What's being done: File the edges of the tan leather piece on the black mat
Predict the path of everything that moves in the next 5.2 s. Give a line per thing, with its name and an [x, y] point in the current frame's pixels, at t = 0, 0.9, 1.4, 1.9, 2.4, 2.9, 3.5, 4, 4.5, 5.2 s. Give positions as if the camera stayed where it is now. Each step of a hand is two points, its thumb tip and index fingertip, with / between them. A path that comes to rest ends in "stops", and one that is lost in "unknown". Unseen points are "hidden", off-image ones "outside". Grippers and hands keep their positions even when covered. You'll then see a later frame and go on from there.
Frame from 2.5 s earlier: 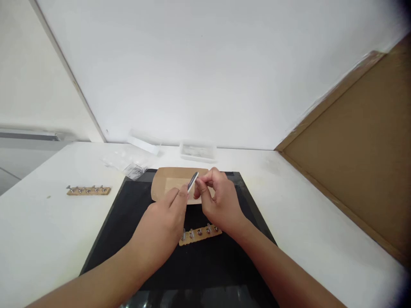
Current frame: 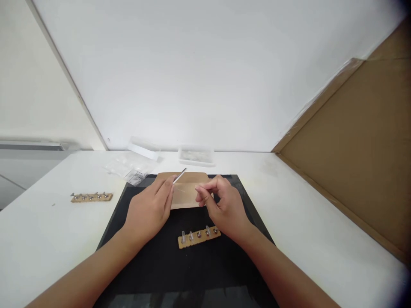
dark nail file: [177, 179] [161, 201] stops
clear artificial nail tip: [198, 188] [194, 200] [195, 204] [195, 206] [195, 206] [203, 212] [219, 220] [222, 226] [221, 229] [220, 230]
left hand: [172, 190]/[177, 181] [188, 200]/[195, 199] [192, 205]/[196, 203] [194, 209]/[195, 205] [196, 209]/[189, 207] [194, 214]/[189, 213] [195, 227]/[200, 226] [195, 229]/[201, 228] [199, 238]/[204, 228] [201, 248]/[205, 231]
right hand: [199, 186]/[203, 193] [197, 200]/[204, 205] [195, 208]/[203, 216] [192, 211]/[198, 205] [190, 217]/[195, 206] [201, 223]/[200, 212] [224, 220]/[228, 223] [227, 224]/[227, 227] [224, 230]/[227, 233] [224, 231]/[229, 236]

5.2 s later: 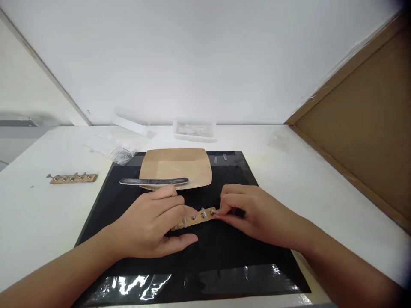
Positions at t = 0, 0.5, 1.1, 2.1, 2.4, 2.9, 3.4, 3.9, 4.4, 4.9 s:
dark nail file: [154, 181] [154, 181] [154, 181] [170, 181] [171, 181] [175, 181] [174, 183] stops
tan paper tray: [176, 168] [176, 168] [176, 168] [176, 168] [176, 168] [178, 170] [178, 173] [178, 176] stops
clear artificial nail tip: [225, 157] [225, 157] [225, 157] [224, 157] [225, 158] [234, 157] [234, 155] [229, 158] stops
left hand: [193, 234]/[198, 216] [193, 233]/[197, 216] [192, 230]/[196, 214] [163, 174]/[168, 156] [166, 179]/[168, 173] [170, 183]/[168, 180] [173, 190]/[170, 184] [172, 192]/[172, 183] [172, 194]/[168, 189] [171, 194]/[167, 190]
right hand: [220, 214]/[226, 219] [222, 212]/[224, 217] [219, 216]/[220, 212] [226, 160]/[223, 153] [228, 158]/[225, 158] [235, 152]/[237, 154] [233, 154]/[235, 148] [228, 159]/[228, 152] [231, 157]/[228, 153] [233, 157]/[232, 160]

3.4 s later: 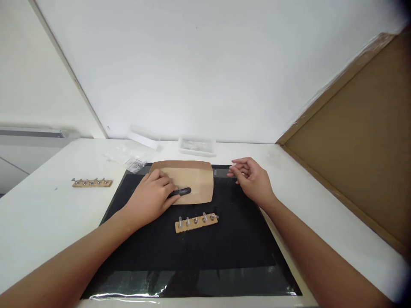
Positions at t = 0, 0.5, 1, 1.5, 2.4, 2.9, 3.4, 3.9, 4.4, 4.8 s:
dark nail file: [178, 192] [177, 194] [177, 196] [177, 195] [177, 178] [175, 172] [173, 170] [173, 170] [177, 174] [174, 173]
tan paper tray: [183, 181] [183, 184] [183, 185] [182, 184] [180, 174] [179, 178] [177, 179] [164, 174] stops
clear artificial nail tip: [231, 168] [227, 170] [228, 170] [229, 169] hidden hidden hidden hidden [204, 173] [189, 164]
left hand: [179, 196]/[176, 191] [178, 197]/[178, 190] [178, 200]/[174, 195] [178, 199]/[173, 196] [172, 182]/[169, 184] [172, 178]/[171, 177] [169, 174]/[170, 180] [168, 174]/[172, 180] [172, 177]/[173, 189] [171, 175]/[170, 192]
right hand: [230, 167]/[232, 162] [226, 171]/[226, 165] [229, 170]/[226, 166] [231, 169]/[230, 173] [226, 181]/[229, 185] [226, 181]/[229, 186] [227, 182]/[230, 187] [227, 181]/[230, 187] [207, 172]/[211, 176] [191, 166]/[194, 172]

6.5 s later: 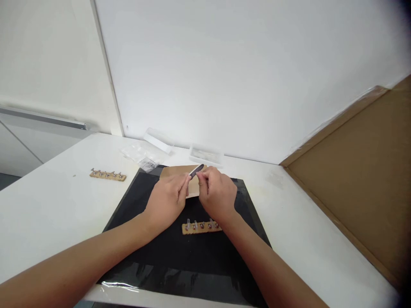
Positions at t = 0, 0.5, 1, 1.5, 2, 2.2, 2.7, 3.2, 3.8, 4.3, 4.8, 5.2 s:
dark nail file: [193, 174] [191, 176] [193, 177] [187, 170] [161, 180] [182, 182] stops
tan paper tray: [185, 177] [185, 177] [185, 177] [191, 183] [191, 179] stops
clear artificial nail tip: hidden hidden hidden [212, 179] [209, 184] [207, 184] [205, 192] [206, 196] [206, 197] [208, 206] [207, 222] [204, 223]
left hand: [189, 181]/[188, 194] [188, 180]/[186, 196] [189, 180]/[188, 192] [184, 176]/[189, 169] [190, 181]/[200, 180] [196, 182]/[203, 178] [203, 191]/[203, 188] [206, 196]/[204, 194] [199, 190]/[200, 192] [184, 186]/[200, 181] [186, 201]/[204, 186] [193, 213]/[203, 197]
right hand: [198, 177]/[201, 183] [199, 175]/[201, 182] [196, 178]/[199, 185] [213, 180]/[218, 187] [209, 184]/[216, 191] [209, 187]/[215, 192] [206, 194]/[214, 198] [201, 201]/[212, 201] [202, 205]/[208, 193] [206, 220]/[209, 204] [205, 237]/[207, 218] [201, 237]/[205, 218]

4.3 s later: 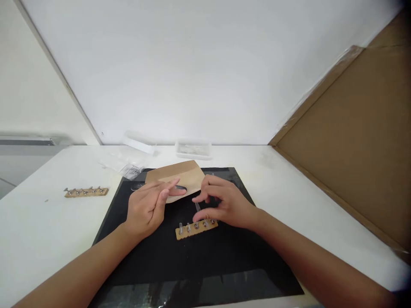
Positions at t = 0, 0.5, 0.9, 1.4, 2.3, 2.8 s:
clear artificial nail tip: [197, 206] [199, 222] [197, 224] stops
left hand: [167, 191]/[183, 182] [170, 207]/[187, 187] [179, 219]/[190, 198] [178, 218]/[190, 199] [177, 213]/[189, 200] [176, 210]/[189, 200]
right hand: [196, 222]/[198, 204] [198, 240]/[199, 218] [195, 240]/[196, 218] stops

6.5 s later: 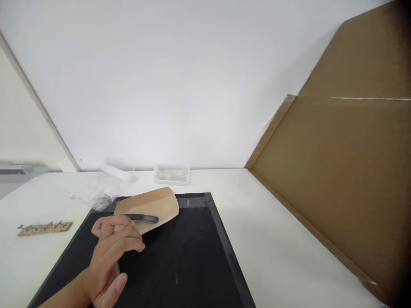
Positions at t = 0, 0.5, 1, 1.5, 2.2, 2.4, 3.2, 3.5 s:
wooden five-peg nail stand: [45, 228] [45, 228] [45, 228] [45, 228] [45, 228] [45, 228] [92, 241] [163, 269]
left hand: [126, 271]/[140, 251] [144, 286]/[154, 279] [150, 271]/[156, 268] [139, 250]/[154, 233] [68, 224]/[76, 194] [39, 238]/[49, 203] [87, 250]/[98, 230] [157, 278]/[167, 252]

